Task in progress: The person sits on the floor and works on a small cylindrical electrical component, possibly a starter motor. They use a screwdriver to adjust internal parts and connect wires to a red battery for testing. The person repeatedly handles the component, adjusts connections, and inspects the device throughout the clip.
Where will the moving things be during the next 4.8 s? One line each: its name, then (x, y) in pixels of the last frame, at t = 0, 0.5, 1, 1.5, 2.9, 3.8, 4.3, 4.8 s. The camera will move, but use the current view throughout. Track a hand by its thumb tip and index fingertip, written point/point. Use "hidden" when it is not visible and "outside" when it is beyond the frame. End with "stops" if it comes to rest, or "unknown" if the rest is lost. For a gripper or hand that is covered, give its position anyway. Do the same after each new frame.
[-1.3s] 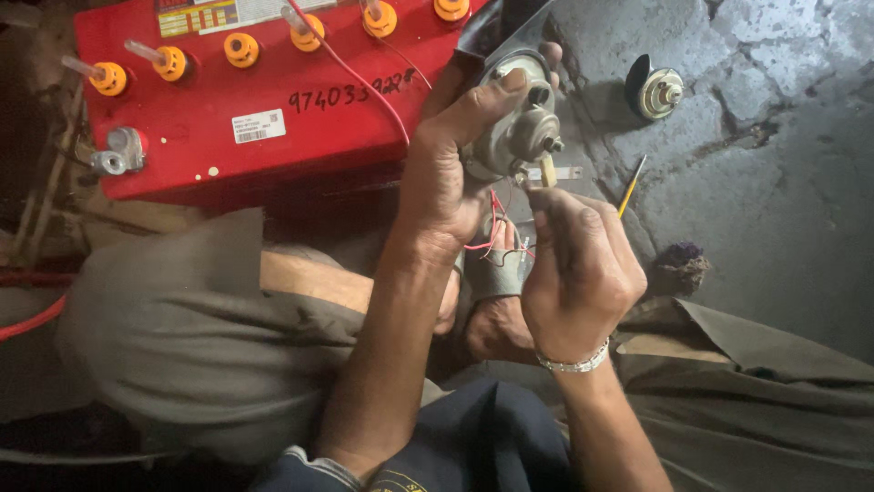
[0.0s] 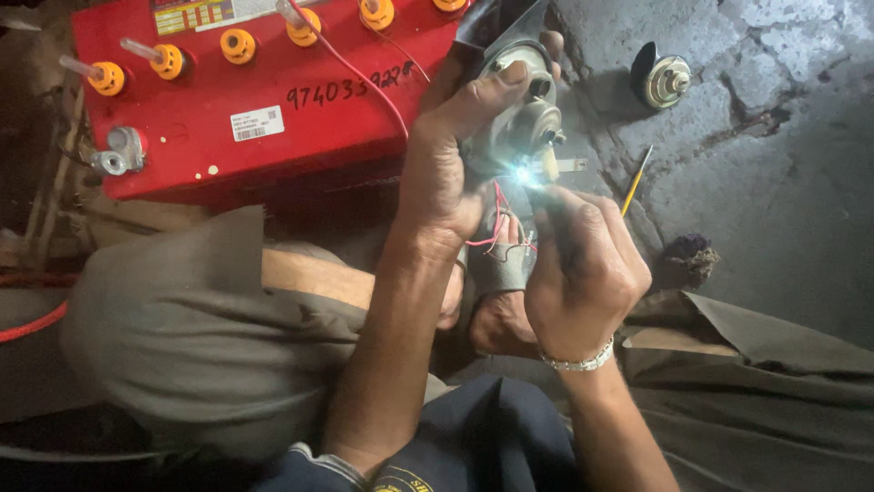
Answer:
round metal horn with black trumpet: (511, 104) (512, 106) (499, 100) (493, 95) (461, 100) (461, 109) (459, 97) (375, 73)
red test wire: (376, 87) (376, 87) (492, 224) (517, 205) (499, 203) (490, 210) (488, 214) (458, 221)
thin black wire with red ends: (530, 243) (528, 244) (676, 184) (694, 168) stops
left hand: (515, 72)/(527, 27) (518, 71)/(532, 32) (466, 94)/(495, 52) (467, 95)/(502, 68) (420, 110)/(449, 85) (411, 102)/(441, 95) (406, 89)/(433, 74) (347, 58)/(356, 14)
right hand: (546, 202)/(547, 191) (544, 205)/(542, 192) (769, 188)/(783, 158) (592, 189)/(586, 179) (564, 202)/(560, 198) (590, 244)/(576, 236) (586, 259)/(573, 254) (596, 212)/(598, 197)

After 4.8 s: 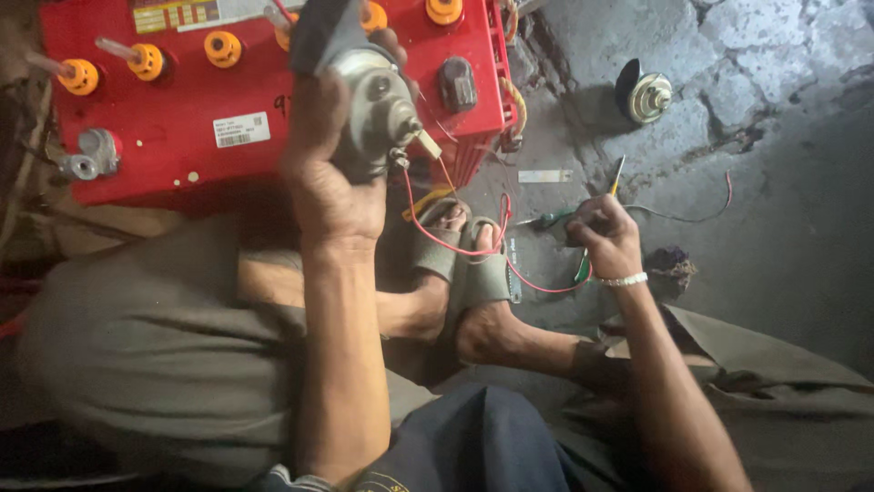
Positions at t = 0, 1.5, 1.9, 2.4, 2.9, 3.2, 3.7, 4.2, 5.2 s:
round metal horn with black trumpet: (362, 96) (437, 86) (439, 86) (439, 83) (444, 92) (443, 89) (448, 86) (442, 95) (559, 236)
red test wire: (444, 243) (455, 252) (455, 252) (340, 68) (347, 69) (342, 65) (344, 61) (337, 57) (373, 250)
left hand: (333, 83)/(344, 34) (411, 21)/(420, 1) (409, 23)/(418, 3) (410, 29)/(410, 5) (433, 37)/(428, 13) (427, 27)/(428, 9) (435, 32)/(432, 18) (424, 56)/(428, 36) (541, 212)/(562, 228)
right hand: (580, 228)/(582, 213) (513, 173)/(506, 138) (491, 163)/(489, 149) (483, 151)/(485, 129) (481, 155)/(480, 136) (480, 157)/(483, 133) (482, 152)/(484, 128) (478, 167)/(481, 144) (558, 258)/(566, 251)

